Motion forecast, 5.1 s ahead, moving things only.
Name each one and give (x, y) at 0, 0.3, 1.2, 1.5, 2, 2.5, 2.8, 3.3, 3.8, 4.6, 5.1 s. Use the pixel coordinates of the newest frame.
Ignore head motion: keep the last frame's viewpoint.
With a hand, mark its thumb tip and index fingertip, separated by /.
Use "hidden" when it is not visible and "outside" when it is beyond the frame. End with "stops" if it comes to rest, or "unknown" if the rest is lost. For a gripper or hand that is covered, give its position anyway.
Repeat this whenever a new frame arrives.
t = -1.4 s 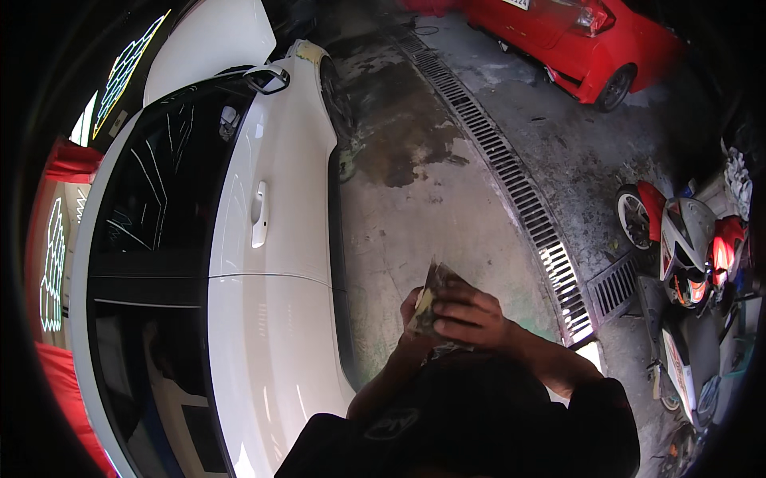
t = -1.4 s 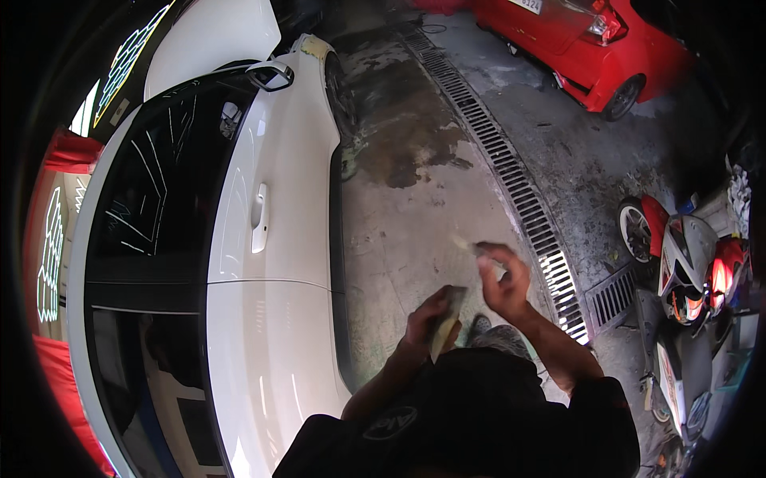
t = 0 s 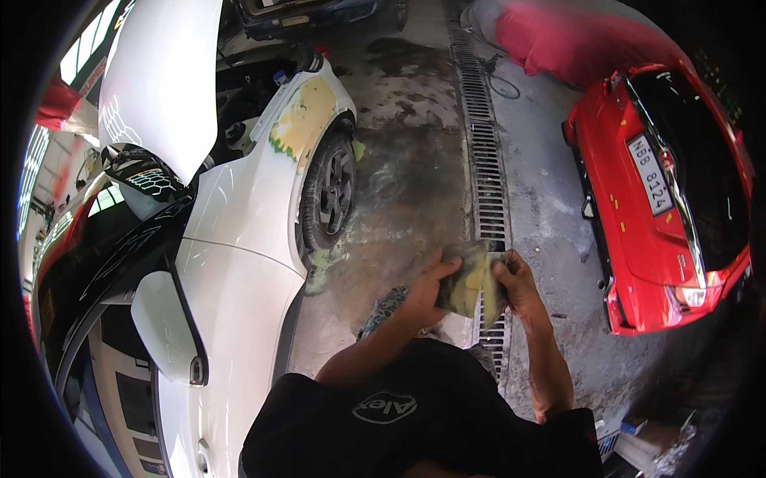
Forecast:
metal putty spreader with yellow filler: (464, 283) (454, 157) (441, 30) (444, 24) outside outside outside (287, 24) (256, 21) stops
wide dark metal putty spreader: (494, 281) (475, 137) (463, 39) (466, 19) (460, 4) outside outside (321, 3) (304, 6) (293, 26) (279, 30)
left hand: (460, 260)/(467, 249) (444, 143)/(447, 141) (438, 26)/(437, 26) (437, 17)/(433, 25) outside outside outside (282, 24)/(282, 25) (253, 21)/(257, 20) (260, 16)/(263, 18) (255, 14)/(261, 16)
right hand: (495, 262)/(495, 260) (484, 156)/(469, 142) (472, 47)/(464, 37) (468, 16)/(466, 19) outside/(460, 3) outside outside outside/(319, 3) (307, 1)/(304, 6) (295, 23)/(295, 23) (281, 33)/(278, 27)

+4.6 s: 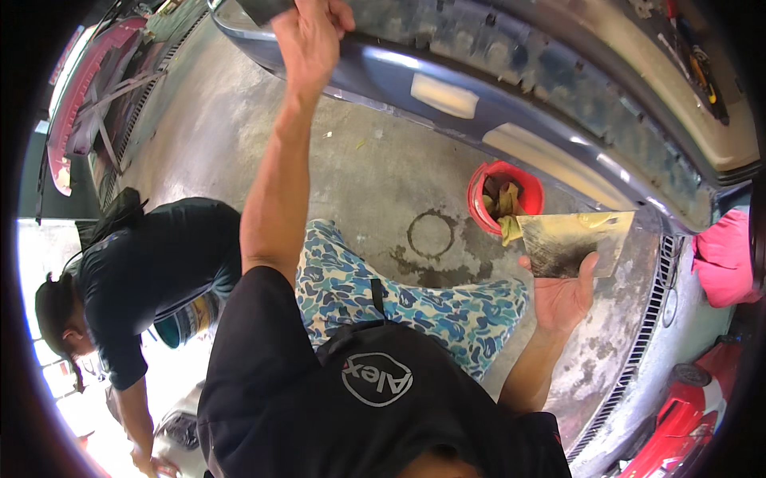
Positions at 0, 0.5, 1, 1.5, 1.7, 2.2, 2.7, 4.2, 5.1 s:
metal putty spreader with yellow filler: (263, 10) outside outside outside outside outside outside outside outside
wide dark metal putty spreader: (573, 244) (474, 193) (456, 122) (449, 120) (442, 121) (458, 121) (443, 136) (469, 126) (490, 161)
right hand: (600, 258)/(584, 218) (477, 214)/(479, 177) (453, 151)/(437, 106) (449, 150)/(433, 103) (441, 148)/(427, 105) (460, 152)/(443, 104) (444, 165)/(428, 123) (472, 161)/(458, 114) (488, 188)/(490, 152)

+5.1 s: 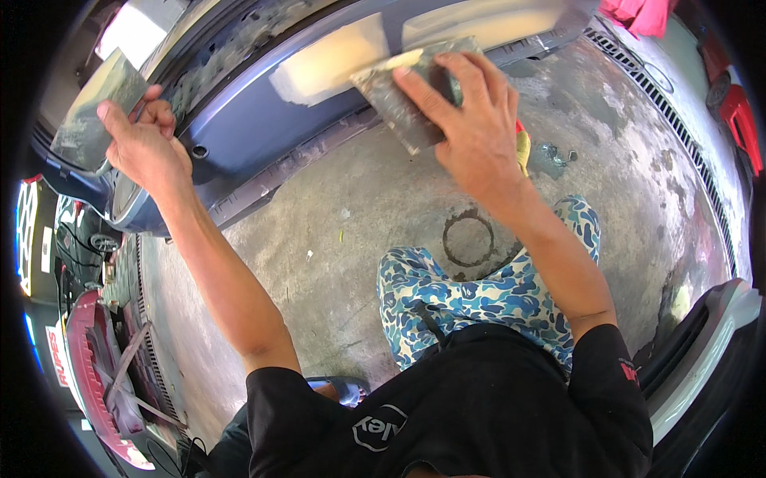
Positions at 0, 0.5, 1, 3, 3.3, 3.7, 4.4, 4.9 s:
metal putty spreader with yellow filler: (98, 110) (94, 120) (493, 148) (139, 105) (139, 104) (143, 105) (148, 101) (141, 105)
wide dark metal putty spreader: (415, 93) (573, 115) (533, 209) (551, 7) (542, 4) (551, 12) (446, 19) (548, 26)
left hand: (105, 108)/(139, 86) (87, 144)/(123, 97) (493, 142)/(486, 102) (113, 121)/(119, 103) (113, 125)/(118, 101) (116, 122)/(123, 99) (119, 120)/(122, 96) (113, 125)/(117, 102)
right hand: (445, 121)/(403, 82) (562, 123)/(568, 97) (526, 229)/(521, 223) (552, 17)/outside (539, 17)/outside (553, 16)/outside (438, 59)/(469, 1) (538, 40)/(551, 4)

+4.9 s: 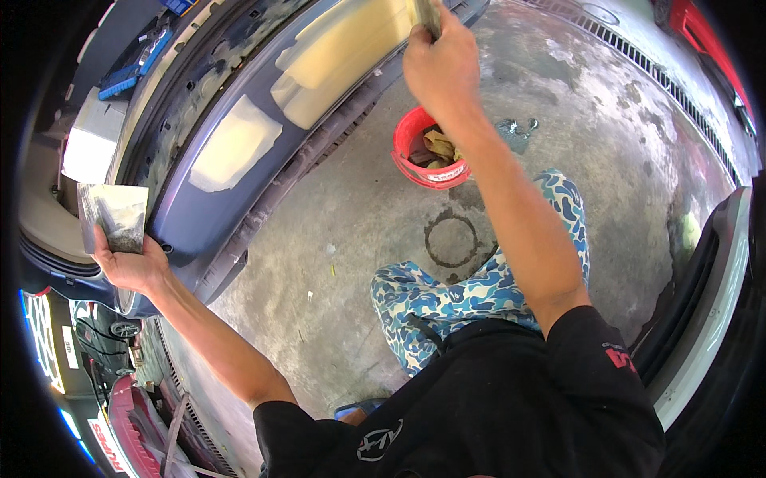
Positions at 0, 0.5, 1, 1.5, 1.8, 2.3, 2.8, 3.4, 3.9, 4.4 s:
wide dark metal putty spreader: (425, 17) (419, 5) (299, 79) (361, 89) (442, 17) (429, 16) (328, 62) (418, 80) (388, 31) (282, 149)
left hand: (97, 241)/(94, 220) (96, 240)/(94, 222) (95, 237)/(92, 218) (91, 248)/(88, 228) (96, 237)/(92, 216) (93, 239)/(93, 220) (94, 241)/(89, 219) (95, 239)/(92, 219) (88, 236)/(89, 219) (99, 223)/(98, 204)
right hand: (419, 35)/outside (418, 12)/outside (312, 118)/(307, 46) (354, 108)/(351, 64) (443, 28)/(442, 2) (428, 17)/outside (337, 98)/(340, 45) (408, 82)/(405, 47) (388, 49)/(385, 9) (299, 181)/(279, 129)

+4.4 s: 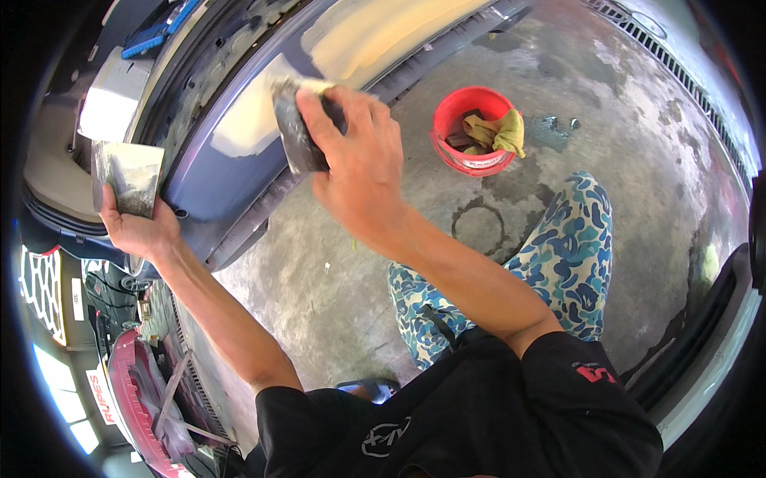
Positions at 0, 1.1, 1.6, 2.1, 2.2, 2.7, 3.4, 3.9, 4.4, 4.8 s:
metal putty spreader with yellow filler: (128, 178) (113, 194) (117, 187) (116, 191) (116, 192) (114, 191) (112, 195) (311, 240) (288, 313) (291, 314)
wide dark metal putty spreader: (305, 124) (409, 32) (323, 129) (516, 7) (513, 4) (415, 36) (329, 164) (402, 207) (309, 147) (423, 35)
left hand: (104, 195)/(105, 174) (97, 209)/(97, 191) (100, 208)/(99, 186) (100, 209)/(97, 186) (99, 208)/(97, 187) (96, 208)/(96, 185) (96, 216)/(96, 194) (280, 233)/(291, 219) (258, 316)/(265, 309) (263, 319)/(274, 310)
right hand: (322, 160)/(304, 102) (414, 67)/(417, 14) (336, 162)/(320, 106) (515, 5)/outside (515, 1)/outside (412, 67)/(429, 12) (343, 200)/(323, 146) (416, 241)/(391, 225) (282, 172)/(286, 136) (411, 52)/(437, 8)

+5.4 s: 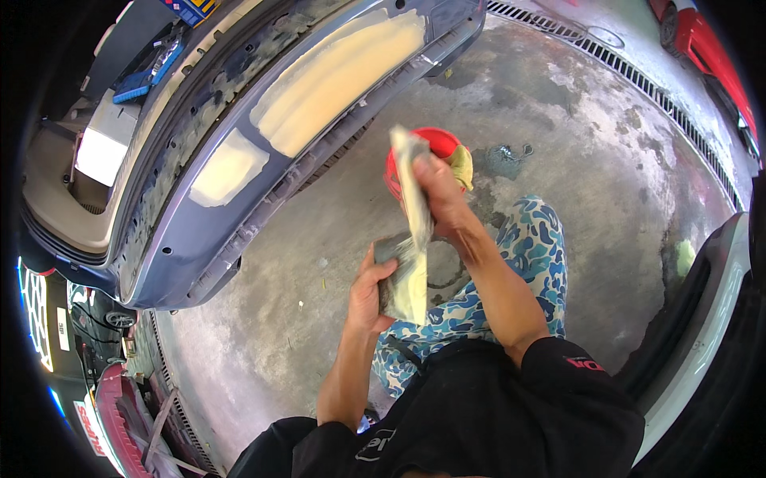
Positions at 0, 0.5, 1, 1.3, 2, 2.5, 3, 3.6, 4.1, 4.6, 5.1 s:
metal putty spreader with yellow filler: (402, 280) (335, 233) (171, 222) (127, 206) (128, 208) (132, 208) stops
wide dark metal putty spreader: (412, 182) (414, 192) (423, 130) (407, 35) (404, 27) (398, 28) (353, 60) (267, 140) (403, 32) (394, 26) (309, 97)
left hand: (386, 262)/(388, 234) (317, 225)/(315, 202) (144, 235)/(133, 219) (108, 216)/(106, 204) (109, 223)/(106, 206) (111, 228)/(108, 208) (114, 228)/(109, 213) (111, 226)/(111, 200) (112, 221)/(109, 203) (108, 229)/(107, 205) (106, 228)/(108, 198)
right hand: (419, 155)/(402, 167) (448, 198)/(409, 188) (420, 131)/(415, 114) (407, 48)/(405, 33) (403, 37)/(405, 12) (392, 38)/(396, 15) (345, 71)/(355, 43) (276, 171)/(265, 119) (404, 42)/(403, 20) (391, 48)/(390, 15) (314, 128)/(309, 78)

